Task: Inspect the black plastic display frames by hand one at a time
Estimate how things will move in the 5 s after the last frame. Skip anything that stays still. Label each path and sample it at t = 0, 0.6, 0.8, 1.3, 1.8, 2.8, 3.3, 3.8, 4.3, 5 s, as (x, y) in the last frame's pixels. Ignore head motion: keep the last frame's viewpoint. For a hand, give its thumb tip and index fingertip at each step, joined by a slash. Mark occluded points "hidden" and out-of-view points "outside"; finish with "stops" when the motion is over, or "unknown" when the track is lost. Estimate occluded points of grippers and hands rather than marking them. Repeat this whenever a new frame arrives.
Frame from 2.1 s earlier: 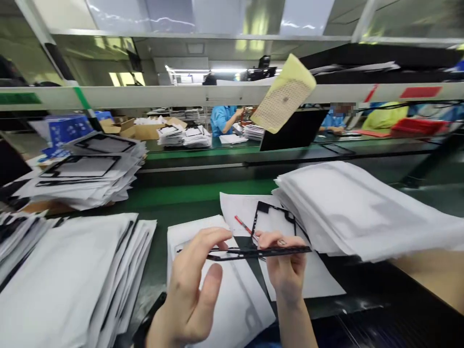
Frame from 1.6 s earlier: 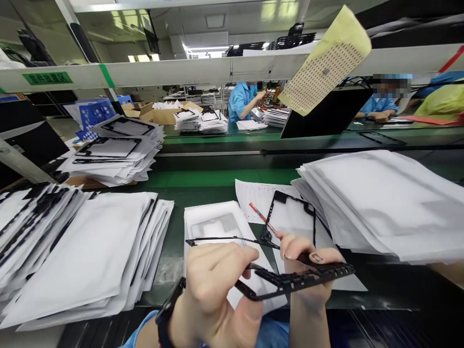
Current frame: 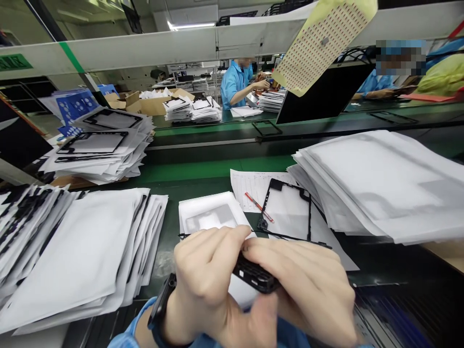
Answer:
black plastic display frame: (245, 261) (222, 245) (203, 228) (204, 245) (199, 248) (213, 210) (246, 206) (248, 209) (236, 205) (223, 218)
left hand: (285, 286)/(255, 235) (240, 250)/(224, 232) (136, 233)/(170, 227) (72, 237)/(134, 230) (91, 222)/(137, 225) (175, 201)/(137, 183) (184, 198)/(172, 202) (186, 206)/(173, 210) (167, 215)/(167, 211) (144, 230)/(192, 211)
right hand: (271, 267)/(247, 262) (258, 243)/(239, 241) (272, 227)/(262, 232) (294, 268)/(274, 260) (279, 279)/(265, 268) (295, 192)/(268, 196) (399, 299)/(288, 198) (349, 257)/(292, 207) (349, 231)/(286, 188) (288, 193)/(253, 195)

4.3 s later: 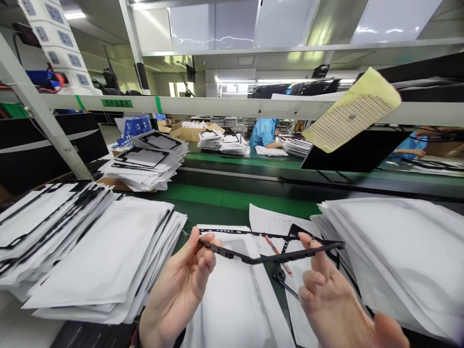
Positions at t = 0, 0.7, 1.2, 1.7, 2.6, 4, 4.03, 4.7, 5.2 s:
black plastic display frame: (265, 246) (249, 256) (236, 257) (246, 236) (244, 214) (116, 246) (116, 246) (116, 246) hidden
black plastic display frame: hidden hidden hidden hidden hidden hidden hidden (248, 258) (268, 258)
white foam sleeve: (233, 290) (233, 290) (233, 290) (233, 290) (233, 290) (229, 260) (230, 263) (200, 248) (122, 251)
left hand: (198, 237)/(207, 235) (200, 246)/(237, 241) (198, 247)/(225, 250) (208, 230)/(214, 222) (215, 241)/(214, 235) (206, 254)/(200, 237) (208, 256)/(201, 239) (158, 226)/(156, 223) (124, 220)/(120, 216)
right hand: (386, 307)/(315, 241) (315, 248)/(277, 239) (273, 272)/(267, 280) (293, 281)/(284, 281) (281, 259)/(272, 250) unknown

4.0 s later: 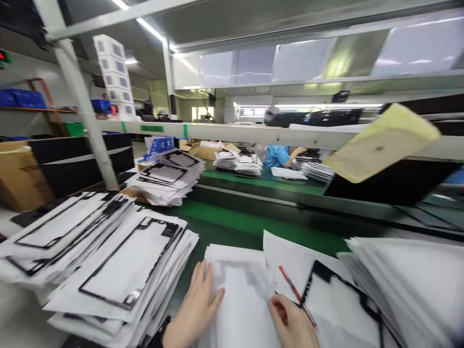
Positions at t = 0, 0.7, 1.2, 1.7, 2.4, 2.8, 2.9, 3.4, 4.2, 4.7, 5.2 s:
black plastic display frame: hidden (263, 298) (287, 301) (305, 315) (302, 332) (281, 325) (269, 301) (257, 327) (237, 306) (235, 311) (222, 299)
white foam sleeve: (241, 300) (211, 276) (134, 267) (131, 260) stops
left hand: (217, 287)/(211, 265) (172, 244)/(170, 241) (141, 234)/(138, 229) (242, 319)/(264, 281) (246, 344)/(267, 292) (215, 311)/(240, 281) (197, 266)/(216, 240) (253, 324)/(247, 285) (153, 251)/(176, 267) unknown

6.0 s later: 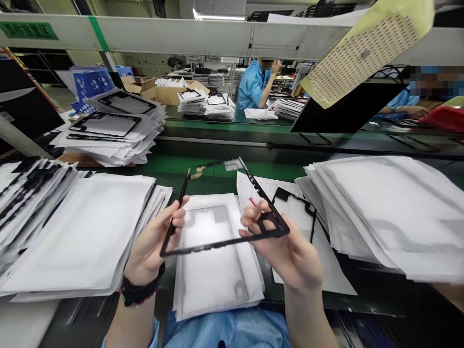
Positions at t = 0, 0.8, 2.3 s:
black plastic display frame: (221, 208) (240, 214) (219, 228)
left hand: (179, 207)/(186, 200) (165, 212)/(169, 208) (249, 278)/(228, 270)
right hand: (277, 214)/(261, 211) (322, 282)/(281, 208) (268, 210)/(261, 213)

